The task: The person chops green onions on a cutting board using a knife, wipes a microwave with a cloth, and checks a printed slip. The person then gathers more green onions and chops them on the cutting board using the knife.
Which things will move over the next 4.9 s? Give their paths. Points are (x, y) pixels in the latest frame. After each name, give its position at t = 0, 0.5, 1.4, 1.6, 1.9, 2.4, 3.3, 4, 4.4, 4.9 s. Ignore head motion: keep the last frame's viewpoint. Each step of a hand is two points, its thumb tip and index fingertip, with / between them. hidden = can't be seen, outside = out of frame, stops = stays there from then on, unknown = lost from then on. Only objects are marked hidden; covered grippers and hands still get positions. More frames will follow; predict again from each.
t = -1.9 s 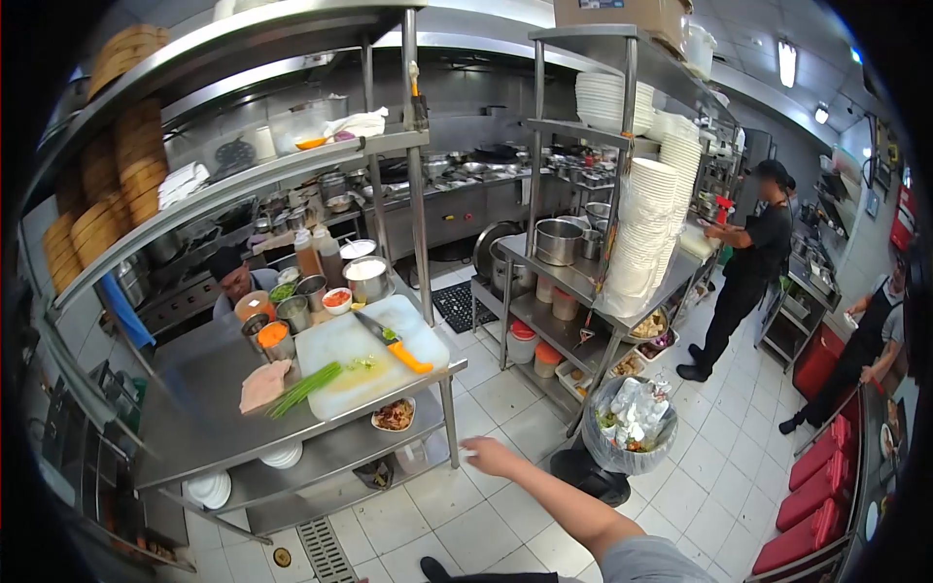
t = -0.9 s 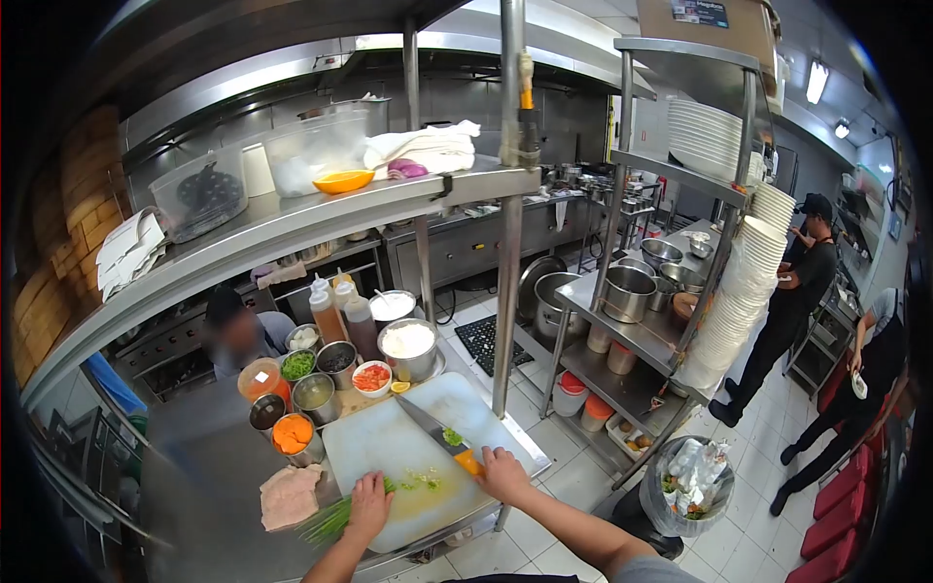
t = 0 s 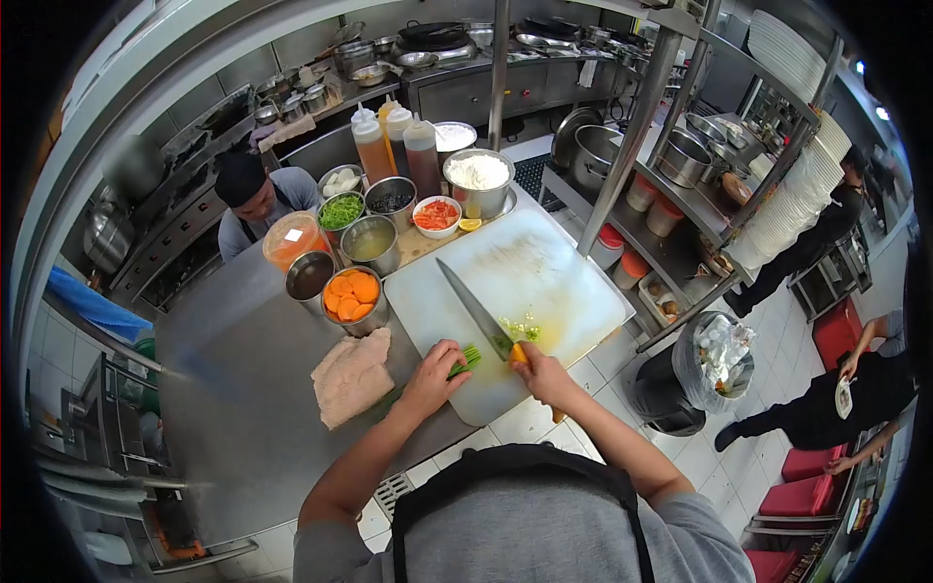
left hand: (467, 375)/(461, 362) (495, 358)/(490, 351) (495, 355)/(492, 349) (494, 356)/(491, 350) (493, 355)/(491, 349) (492, 357)/(491, 350) (488, 359)/(488, 352) (483, 361)/(483, 355) stops
right hand: (514, 364)/(521, 342) (524, 360)/(519, 326) (525, 357)/(518, 324) (519, 358)/(515, 327) (516, 359)/(512, 328) (519, 359)/(514, 326) (514, 363)/(511, 331) (505, 372)/(503, 341) stops

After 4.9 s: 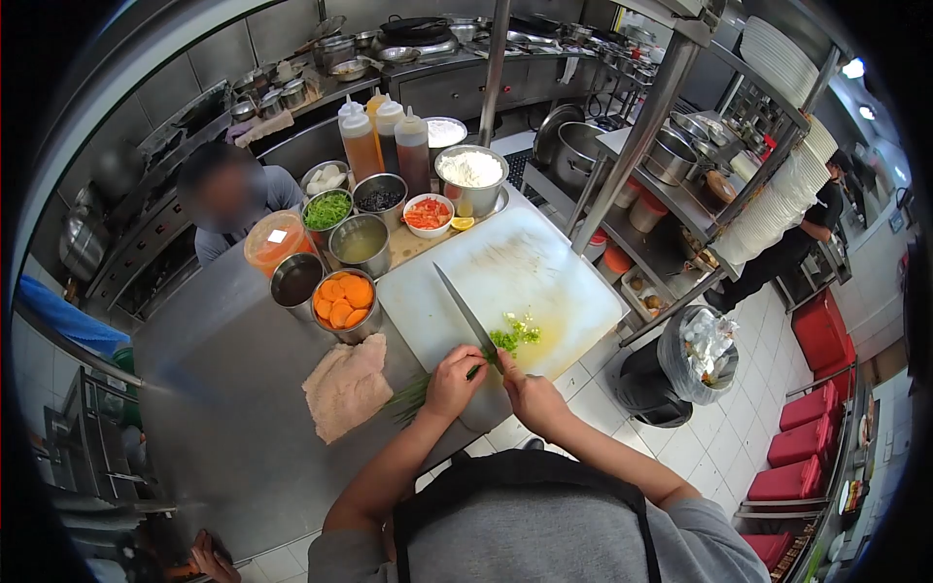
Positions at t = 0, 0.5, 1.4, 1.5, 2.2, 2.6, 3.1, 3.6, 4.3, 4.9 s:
chef's knife with orange handle: (490, 347) (493, 352) (486, 356) (482, 353) (481, 357) (499, 347) (517, 340) (511, 341) (508, 341) (504, 344)
bunch of green onions: (434, 382) (432, 384) (429, 388) (428, 387) (425, 389) (434, 390) (475, 370) (468, 372) stops
left hand: (483, 368)/(482, 362) (481, 369)/(481, 363) (474, 374)/(475, 367) (474, 374)/(474, 366) (469, 378)/(471, 371) (474, 376)/(475, 367) (502, 368)/(497, 359) stops
right hand: (506, 381)/(502, 346) (507, 380)/(504, 345) (503, 388)/(498, 353) (499, 388)/(496, 353) (497, 389)/(495, 352) (516, 377)/(515, 344) (534, 372)/(530, 338) (528, 373)/(524, 341) (529, 374)/(524, 339) (521, 380)/(519, 345)

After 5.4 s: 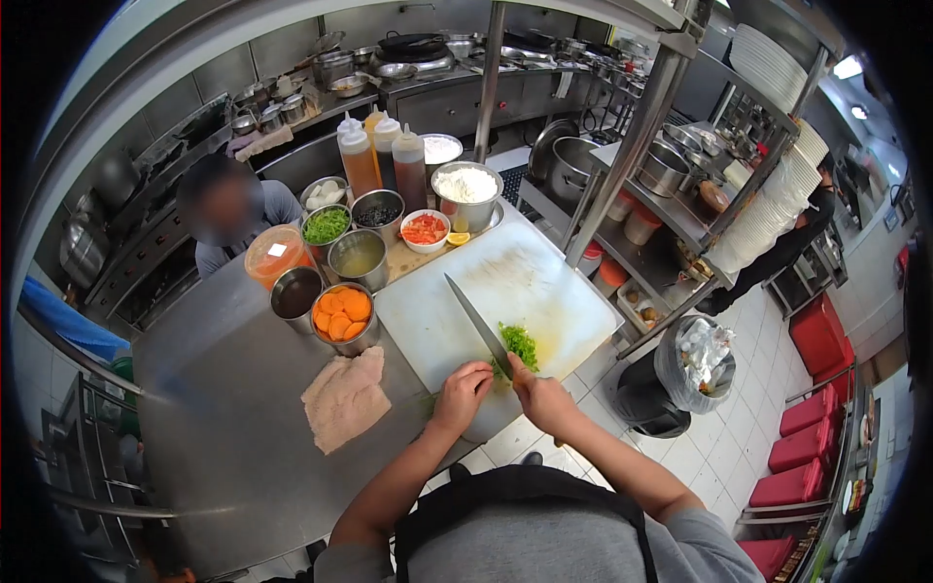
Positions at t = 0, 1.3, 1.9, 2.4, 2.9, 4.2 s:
chef's knife with orange handle: (500, 354) (494, 365) (490, 369) (488, 370) (481, 368) (475, 375)
bunch of green onions: (462, 388) (455, 391) (454, 392) (452, 393) (449, 394) (444, 397)
left hand: (489, 383)/(489, 377) (484, 386)/(484, 381) (480, 389)/(479, 384) (476, 390)/(476, 385) (472, 393)/(473, 388) (465, 397)/(465, 392)
right hand: (518, 389)/(514, 355) (509, 397)/(505, 362) (504, 402)/(502, 367) (504, 401)/(500, 366) (499, 403)/(496, 368) (488, 408)/(487, 372)

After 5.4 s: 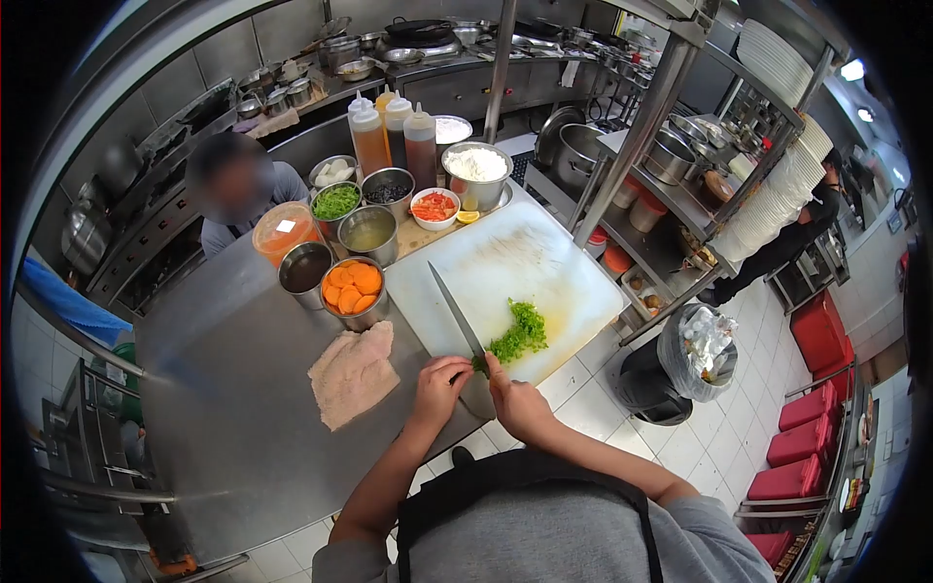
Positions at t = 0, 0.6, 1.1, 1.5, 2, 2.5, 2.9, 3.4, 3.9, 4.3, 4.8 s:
chef's knife with orange handle: (480, 353) (520, 327) (517, 332) (517, 331) (512, 332) (505, 335) (506, 337) (498, 339) (495, 340) stops
bunch of green onions: (450, 375) (491, 351) (491, 353) (493, 353) (494, 354) (488, 357) (490, 356) (487, 358) (482, 359) stops
left hand: (471, 371)/(469, 366) (506, 352)/(500, 348) (502, 356)/(501, 353) (502, 357)/(502, 355) (500, 360)/(500, 356) (498, 356)/(496, 350) (494, 363)/(491, 342) (489, 363)/(487, 340) (488, 363)/(483, 342) stops
right hand: (490, 386)/(492, 350) (539, 359)/(536, 325) (535, 364)/(530, 330) (532, 360)/(529, 325) (529, 365)/(526, 332) (522, 370)/(520, 337) (522, 373)/(521, 341) (513, 378)/(514, 344) (508, 378)/(509, 342) stops

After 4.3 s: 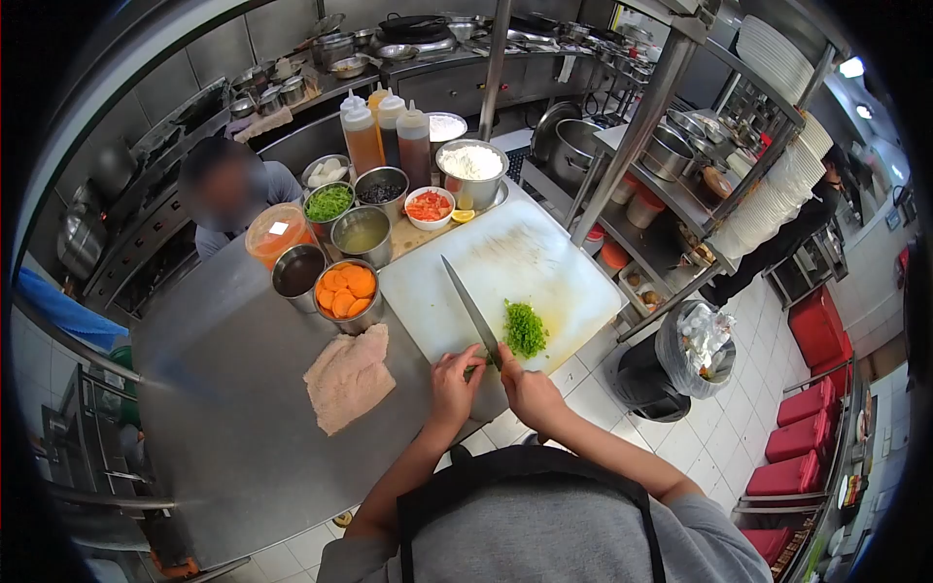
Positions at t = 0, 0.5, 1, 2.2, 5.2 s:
left hand: (482, 369)/(477, 349) (479, 368)/(477, 348) (479, 369)/(479, 351) (614, 429)/(618, 429) (743, 572)/(740, 568)
right hand: (504, 380)/(504, 345) (499, 385)/(501, 348) (525, 370)/(520, 335) (644, 529)/(647, 513) unknown

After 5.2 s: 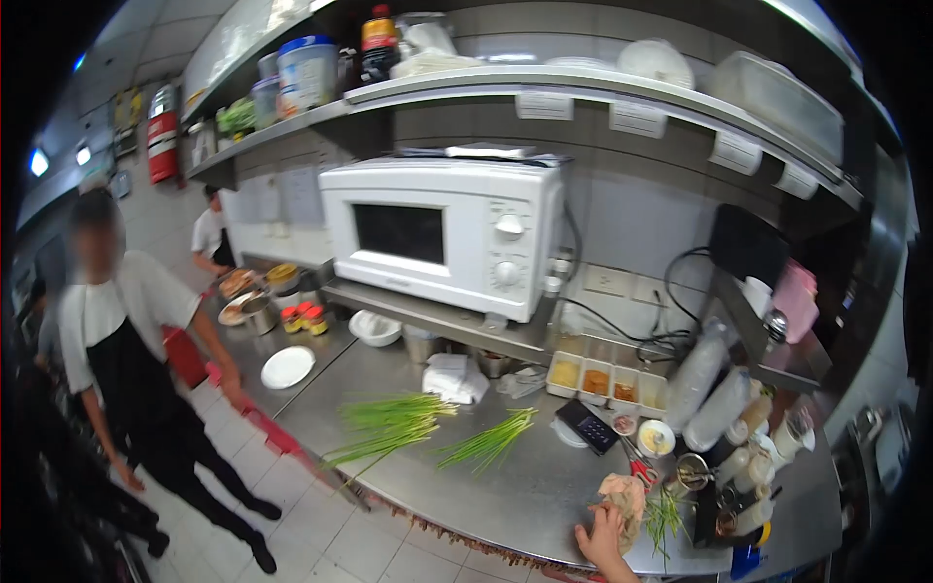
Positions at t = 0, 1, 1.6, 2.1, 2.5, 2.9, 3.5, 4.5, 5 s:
beige cloth: (618, 516) (615, 525) (615, 525) (615, 525) (615, 525) (611, 521) (543, 471) (454, 234) (476, 301)
right hand: (576, 531)/(589, 510) (515, 524)/(515, 513) unknown

